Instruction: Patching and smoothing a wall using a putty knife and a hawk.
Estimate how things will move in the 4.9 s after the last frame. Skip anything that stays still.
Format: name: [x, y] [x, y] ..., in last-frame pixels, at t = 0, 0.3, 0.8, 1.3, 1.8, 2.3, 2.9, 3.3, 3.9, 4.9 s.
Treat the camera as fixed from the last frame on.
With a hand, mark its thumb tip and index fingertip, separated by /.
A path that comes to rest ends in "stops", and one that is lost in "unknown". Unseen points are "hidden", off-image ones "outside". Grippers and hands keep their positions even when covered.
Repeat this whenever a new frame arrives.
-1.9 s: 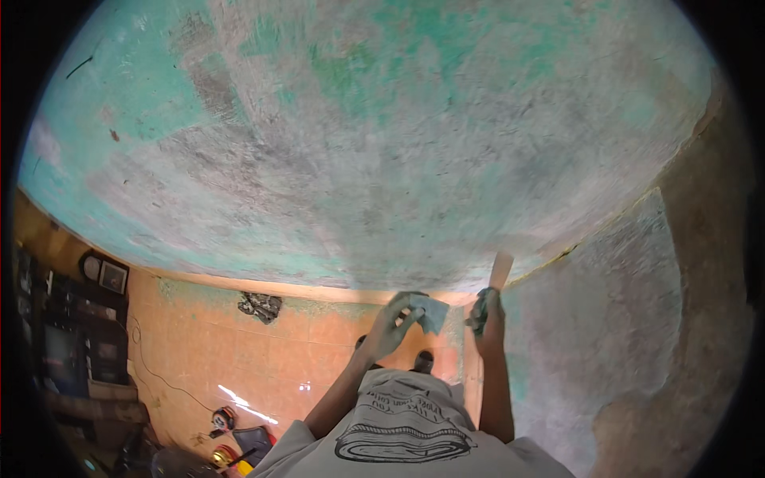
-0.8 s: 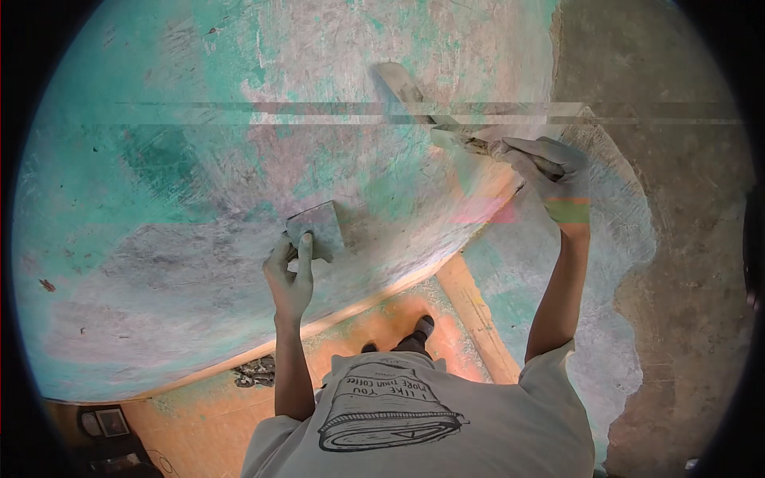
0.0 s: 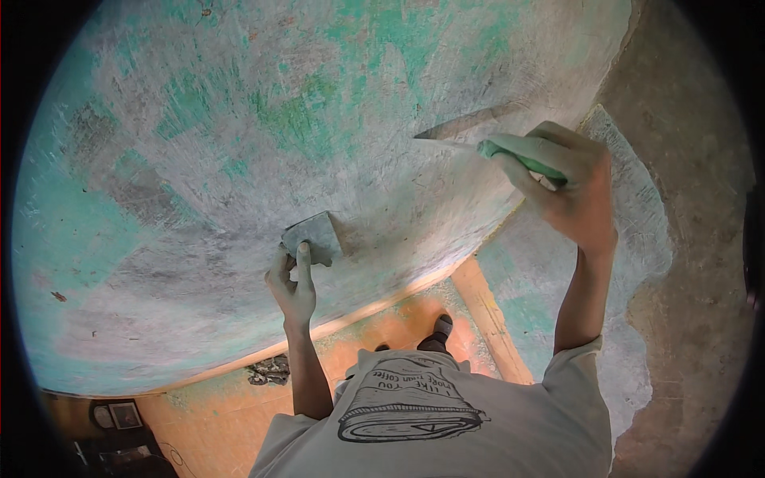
green-handled putty knife: [488, 149] [469, 159] [471, 150] [462, 149] [456, 150] [452, 157] [447, 156] [448, 157] [423, 172] [482, 128]
right hand: [500, 163]/[493, 145] [487, 168]/[481, 151] [493, 158]/[484, 141] [484, 159]/[470, 143] [471, 168]/[464, 149] [469, 169]/[465, 155] [465, 167]/[456, 149] [469, 165]/[467, 152] [436, 191]/[435, 179] [508, 137]/[506, 121]

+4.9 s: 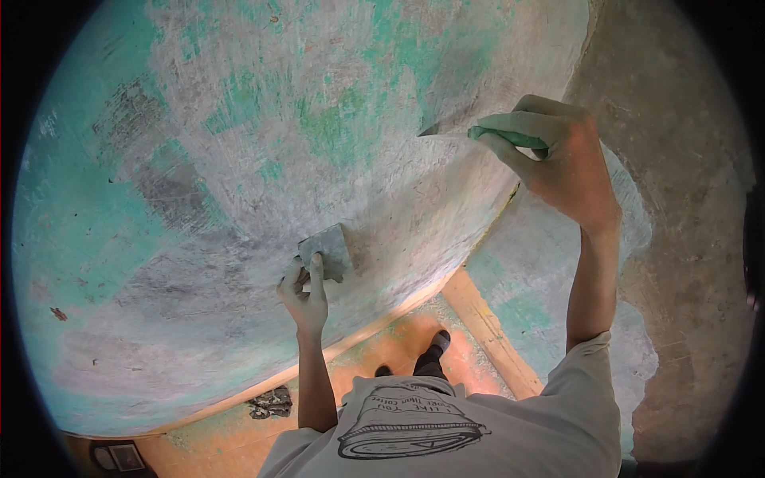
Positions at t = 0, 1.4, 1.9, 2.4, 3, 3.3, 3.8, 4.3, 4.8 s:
green-handled putty knife: [476, 133] [446, 180] [423, 236] [411, 225] [409, 238] [419, 239] [427, 226] [421, 207] [408, 240]
small gray square scraper: [325, 252] [329, 254] [303, 267] [302, 270] [302, 269] [301, 271] [332, 270] [322, 269] [328, 317]
left hand: [314, 256]/[319, 262] [319, 257]/[323, 265] [294, 270]/[301, 271] [292, 274]/[298, 276] [291, 275]/[296, 274] [291, 276]/[299, 281] [325, 275]/[329, 279] [316, 274]/[321, 280] [324, 322]/[329, 325]
right hand: [498, 137]/[495, 125] [467, 191]/[458, 174] [426, 255]/[423, 236] [415, 243]/[423, 205] [410, 253]/[419, 219] [420, 251]/[427, 223] [430, 238]/[436, 209] [425, 227]/[432, 199] [417, 268]/[420, 228]

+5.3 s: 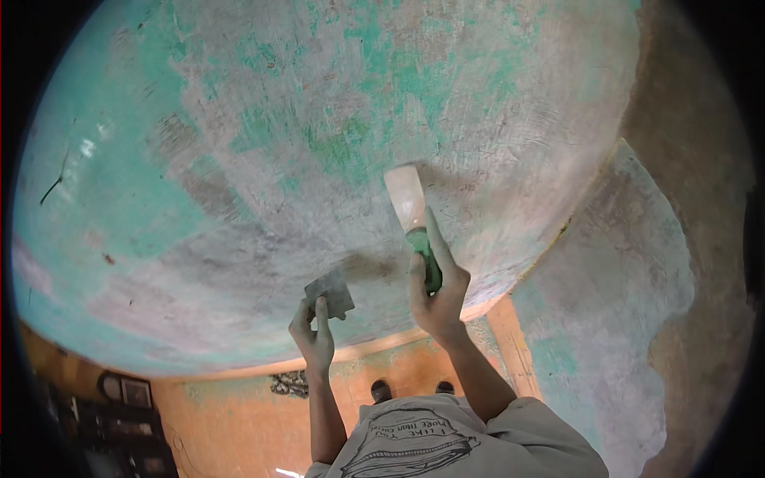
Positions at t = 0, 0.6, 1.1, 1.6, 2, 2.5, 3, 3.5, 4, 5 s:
green-handled putty knife: [416, 229] [421, 242] [426, 238] [418, 245] [429, 244] [450, 217] [458, 206] [409, 218] [395, 216] [396, 238]
small gray square scraper: [329, 295] [315, 281] [319, 273] [314, 271] [316, 273] [314, 274] [315, 274] [323, 273] [310, 276] [305, 275]
left hand: [319, 298]/[325, 303] [306, 284]/[310, 287] [309, 274]/[313, 277] [304, 271]/[311, 276] [306, 272]/[311, 277] [305, 272]/[310, 276] [306, 272]/[311, 275] [312, 272]/[315, 278] [298, 278]/[299, 284] [295, 277]/[300, 277]
right hand: [420, 257]/[432, 211] [418, 268]/[438, 228] [425, 268]/[440, 226] [420, 270]/[434, 230] [430, 266]/[448, 226] [442, 242]/[467, 206] [449, 232]/[471, 195] [410, 251]/[423, 204] [390, 249]/[406, 201] [391, 263]/[415, 221]

